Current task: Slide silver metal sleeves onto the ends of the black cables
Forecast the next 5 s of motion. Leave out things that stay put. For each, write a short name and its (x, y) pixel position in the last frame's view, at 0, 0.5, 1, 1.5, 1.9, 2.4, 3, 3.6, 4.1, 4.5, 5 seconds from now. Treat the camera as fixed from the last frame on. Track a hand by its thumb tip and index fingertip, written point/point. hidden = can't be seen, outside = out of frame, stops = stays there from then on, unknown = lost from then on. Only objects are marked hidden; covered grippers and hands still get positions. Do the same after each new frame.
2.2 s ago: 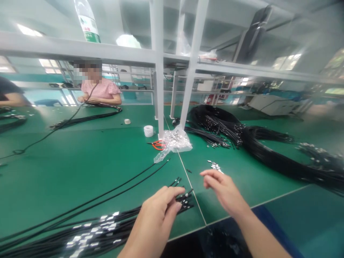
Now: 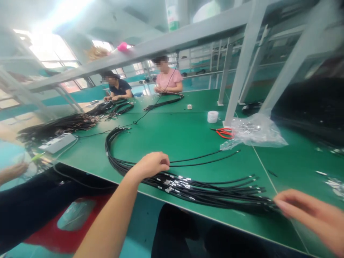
silver metal sleeve: hidden hidden hidden (303, 192) (299, 195) (279, 199) (248, 194) hidden hidden hidden hidden
silver metal sleeve: hidden hidden hidden hidden hidden hidden hidden hidden (335, 174) (309, 192) (299, 197)
left hand: (170, 168)/(171, 168) (227, 155)/(225, 156) (250, 178)/(251, 181) (264, 198)/(285, 198) (261, 198)/(282, 199) (261, 199)/(275, 193) (245, 198)/(242, 197) (271, 196)/(270, 204) (269, 195)/(271, 202) (269, 197)/(288, 195) (265, 204)/(287, 204)
right hand: (276, 202)/(276, 196) outside/(342, 172) (309, 152)/(310, 153) (310, 192)/(304, 189) (311, 197)/(308, 195) (281, 201)/(282, 201) (284, 194)/(280, 198) (330, 167)/(328, 170) (324, 159)/(323, 161) (311, 193)/(309, 192) (306, 199)/(304, 195)

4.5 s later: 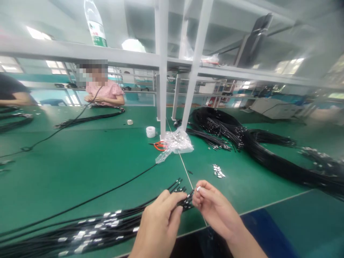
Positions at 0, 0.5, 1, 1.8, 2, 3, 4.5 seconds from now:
single black cable: (70, 209) (70, 209) (70, 209) (70, 209) (70, 209) (92, 204) hidden
silver metal sleeve: (199, 188) (195, 196) (192, 202) (186, 209) hidden hidden hidden
left hand: (179, 206)/(189, 198) (178, 214)/(190, 205) (175, 215)/(189, 210) (186, 211)/(183, 210) (153, 226)/(152, 225) (149, 173)/(149, 173) (182, 211)/(194, 202)
right hand: (199, 190)/(199, 189) (197, 196)/(197, 192) (191, 203)/(192, 200) (186, 203)/(189, 204) (188, 198)/(192, 202) (215, 159)/(217, 160) (193, 204)/(195, 205)

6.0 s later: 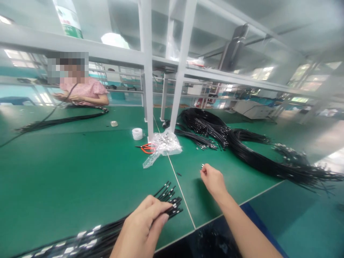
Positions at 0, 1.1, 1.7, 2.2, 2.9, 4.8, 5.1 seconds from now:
bundle of black cables: (70, 247) (70, 247) (70, 247) (70, 247) (70, 247) outside outside
silver metal sleeve: (203, 166) (178, 211) (171, 218) (169, 213) hidden hidden hidden
left hand: (168, 214)/(176, 211) (164, 220)/(176, 207) (163, 227)/(171, 216) (156, 224)/(156, 228) (154, 227)/(152, 228) unknown
right hand: (202, 172)/(201, 173) (178, 210)/(179, 210) (173, 218)/(173, 221) (169, 214)/(174, 214) (166, 204)/(170, 211) unknown

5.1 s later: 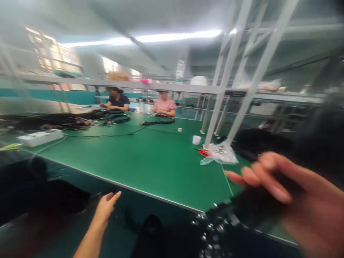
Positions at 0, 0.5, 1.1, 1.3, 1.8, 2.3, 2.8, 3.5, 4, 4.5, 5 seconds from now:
bundle of black cables: (138, 210) (183, 164) (166, 156) (160, 156) (157, 156) (168, 155) (172, 155) (180, 151) (176, 156) (181, 155) (181, 160)
left hand: (122, 188)/(121, 191) (175, 180)/(174, 181) (134, 138)/(139, 138) (140, 149)/(148, 135) (154, 149)/(157, 144) (147, 163)/(151, 165) (130, 147)/(138, 145) (149, 168)/(154, 162) (143, 148)/(146, 153) (149, 151)/(151, 149) (146, 155)/(150, 154)

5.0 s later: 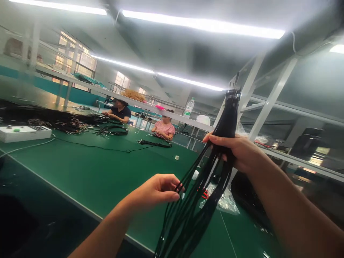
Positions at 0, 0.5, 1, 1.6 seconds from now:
left hand: (179, 191)/(179, 190) (181, 205)/(175, 200) (181, 218)/(175, 210) (201, 170)/(211, 173)
right hand: (208, 138)/(206, 140) (206, 138)/(204, 142) (205, 141)/(203, 145) (217, 142)/(211, 148)

